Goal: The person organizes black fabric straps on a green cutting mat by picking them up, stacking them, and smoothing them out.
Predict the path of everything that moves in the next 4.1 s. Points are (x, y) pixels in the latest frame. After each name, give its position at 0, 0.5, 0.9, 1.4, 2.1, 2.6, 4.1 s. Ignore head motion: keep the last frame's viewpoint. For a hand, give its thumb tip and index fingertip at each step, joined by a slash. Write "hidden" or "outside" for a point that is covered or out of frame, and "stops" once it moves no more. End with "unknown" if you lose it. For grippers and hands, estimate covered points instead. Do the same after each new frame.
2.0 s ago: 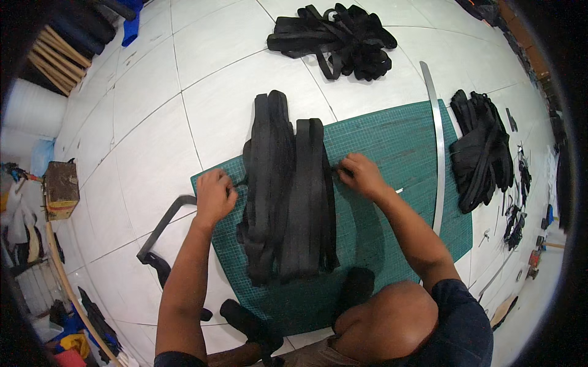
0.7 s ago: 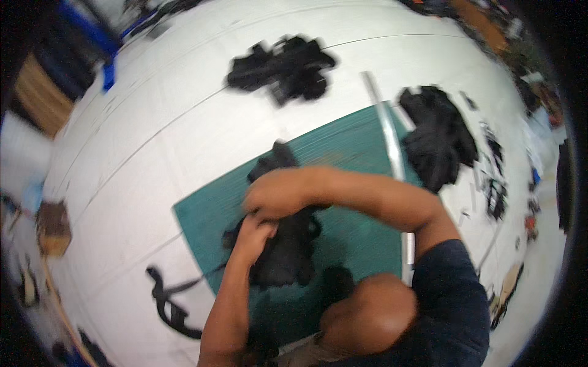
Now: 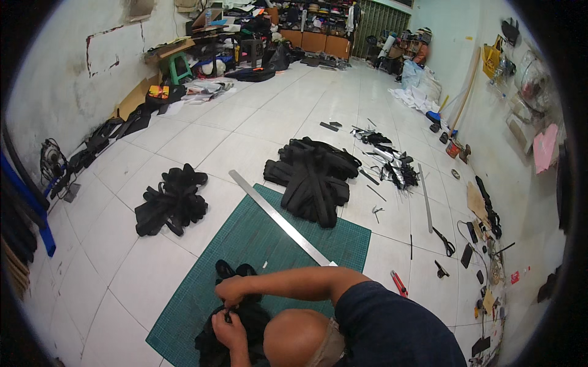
bundle of black straps: (233, 319) (241, 319) (243, 318) (241, 321) (255, 322) (252, 326) (262, 338)
left hand: (230, 313)/(226, 314) (229, 312)/(233, 311) (228, 310)/(236, 316) (221, 308)/(230, 310) (223, 321)/(219, 328) (229, 309)/(231, 310) (225, 326)/(226, 326)
right hand: (233, 308)/(230, 301) (238, 309)/(235, 305) (239, 311)/(236, 303) (231, 314)/(230, 308) (254, 295)/(255, 291) (230, 306)/(225, 302) (235, 327)/(236, 326)

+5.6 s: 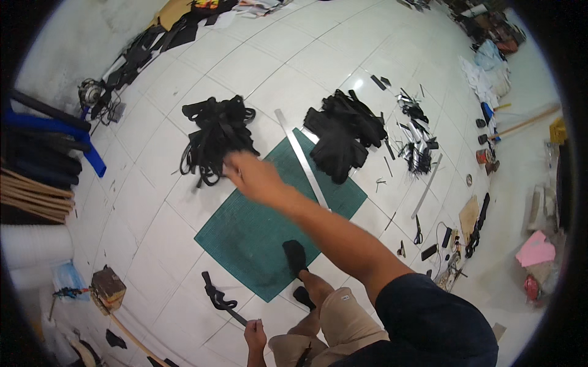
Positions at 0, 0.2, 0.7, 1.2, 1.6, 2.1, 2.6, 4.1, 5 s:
long knotted black strap: (223, 305) (228, 307) (229, 302) (230, 298) (230, 294) (244, 280) (236, 278) (250, 255) (257, 248)
long metal ruler: (307, 170) (307, 170) (307, 170) (307, 170) (307, 170) (327, 196) (321, 188) (397, 187) (396, 179)
left hand: (259, 322)/(259, 325) (265, 323)/(265, 326) (267, 328)/(263, 328) (269, 314)/(264, 314) (282, 307)/(276, 308) (299, 254)/(297, 253) (294, 246)/(292, 245) (299, 211)/(297, 209) (312, 225)/(307, 223)
right hand: (236, 182)/(238, 174) (340, 295)/(344, 293) (368, 316)/(368, 311) (386, 302)/(383, 299) (390, 279)/(389, 276) (344, 233)/(348, 220) (336, 218)/(341, 208) (392, 216)/(399, 215) (354, 204)/(349, 195)

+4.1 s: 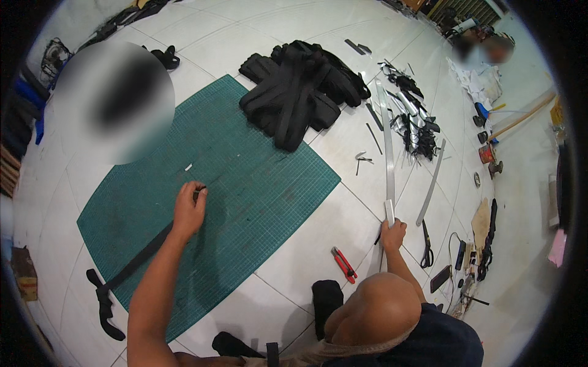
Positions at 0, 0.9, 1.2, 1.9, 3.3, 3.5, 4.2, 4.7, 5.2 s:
long metal ruler: (390, 174) (389, 156) stops
narrow folded black strap bundle: hidden hidden (284, 99) (313, 101) (235, 116) (235, 115) (194, 187) (198, 196) (199, 187)
left hand: (204, 192)/(202, 188) (230, 223)/(224, 221) (242, 220)/(240, 220) (273, 179)/(272, 178) (272, 153)/(247, 131) (256, 163)/(237, 146) (220, 224)/(210, 223) (211, 231)/(202, 232) (207, 229)/(195, 231)
right hand: (385, 221)/(395, 220) (315, 188)/(303, 170) (296, 155)/(278, 145) (313, 100)/(316, 91) (236, 107)/(230, 89) (224, 80)/(221, 69) (156, 149)/(159, 146) (234, 128)/(238, 115) (319, 100)/(313, 89)

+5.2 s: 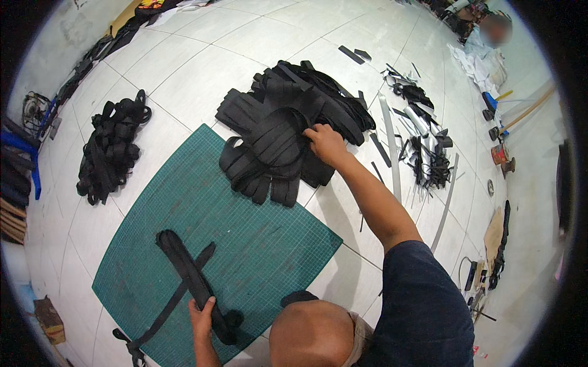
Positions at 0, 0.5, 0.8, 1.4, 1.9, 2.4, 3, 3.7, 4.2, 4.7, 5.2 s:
bunch of looped black straps: (274, 142) (272, 131) (270, 133) (269, 133) (267, 134) (265, 137) (267, 134) (265, 134) (260, 131) (242, 164) (217, 184)
left hand: (212, 299)/(201, 297) (209, 300)/(201, 299) (205, 301)/(199, 300) (192, 301)/(196, 305) (193, 302)/(194, 303) (191, 305)/(196, 301) (189, 300)/(196, 296) (187, 300)/(194, 298) (189, 306)/(193, 306) (192, 245)/(152, 227) (227, 175)/(214, 167)
right hand: (314, 144)/(306, 131) (302, 85)/(306, 73) (303, 82)/(307, 76) (302, 84)/(313, 76) (297, 92)/(303, 85) (297, 91)/(308, 82) (292, 99)/(304, 80) (289, 96)/(299, 84) (288, 91)/(292, 85) (239, 149)/(236, 135) (258, 108)/(263, 96)

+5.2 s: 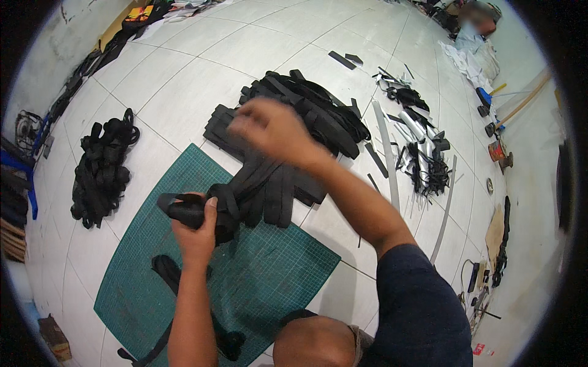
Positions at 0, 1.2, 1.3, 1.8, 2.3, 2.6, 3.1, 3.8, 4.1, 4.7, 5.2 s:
bunch of looped black straps: (207, 211) (191, 219) (181, 222) (167, 238) (170, 241) (172, 243) (175, 248) (136, 232) (149, 296) outside (197, 337)
bunch of folded black straps: (271, 179) (271, 179) (271, 179) (248, 160) (243, 157) (237, 157) (233, 163) (147, 255) (205, 209) hidden hidden
left hand: (215, 203)/(201, 195) (193, 212)/(185, 209) (178, 218)/(172, 217) (142, 234)/(141, 232) (149, 241)/(146, 240) (152, 246)/(148, 244) (157, 252)/(154, 251) (152, 207)/(141, 193) (184, 231)/(156, 194) outside (164, 295)/(156, 289)
right hand: (243, 130)/(249, 114) (272, 122)/(278, 108) (298, 116)/(309, 102) (308, 120)/(310, 107) (286, 110)/(286, 94) (271, 110)/(272, 89) (253, 105)/(267, 92) (240, 115)/(246, 99) (104, 219)/(90, 172) unknown

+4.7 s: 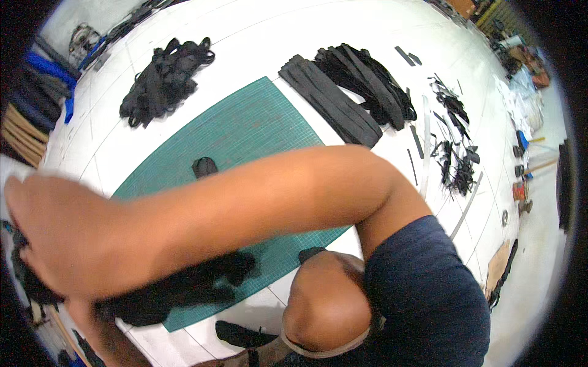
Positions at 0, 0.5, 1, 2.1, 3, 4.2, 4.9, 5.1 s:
long knotted black strap: (161, 241) (161, 241) (161, 241) (161, 241) (161, 241) (123, 272) (119, 299) (121, 302)
bunch of looped black straps: (156, 294) (215, 243) (222, 229) (212, 236) (212, 236) (212, 236) (208, 246) (208, 252)
flat bundle of folded black straps: (331, 101) (331, 101) (315, 91) (361, 93) (202, 229) hidden hidden hidden
left hand: (84, 256)/(80, 230) (199, 193)/(191, 188) (210, 187)/(188, 180) (222, 171)/(197, 114) (175, 252)/(173, 245) (173, 230)/(169, 237) (200, 232)/(204, 223) (191, 227)/(192, 217)
right hand: (37, 246)/(35, 213) (193, 175)/(188, 164) (301, 74)/(300, 71) (388, 53)/(368, 12) (200, 166)/(199, 152) (254, 211)/(249, 206) (183, 233)/(179, 224) (174, 218)/(174, 208)

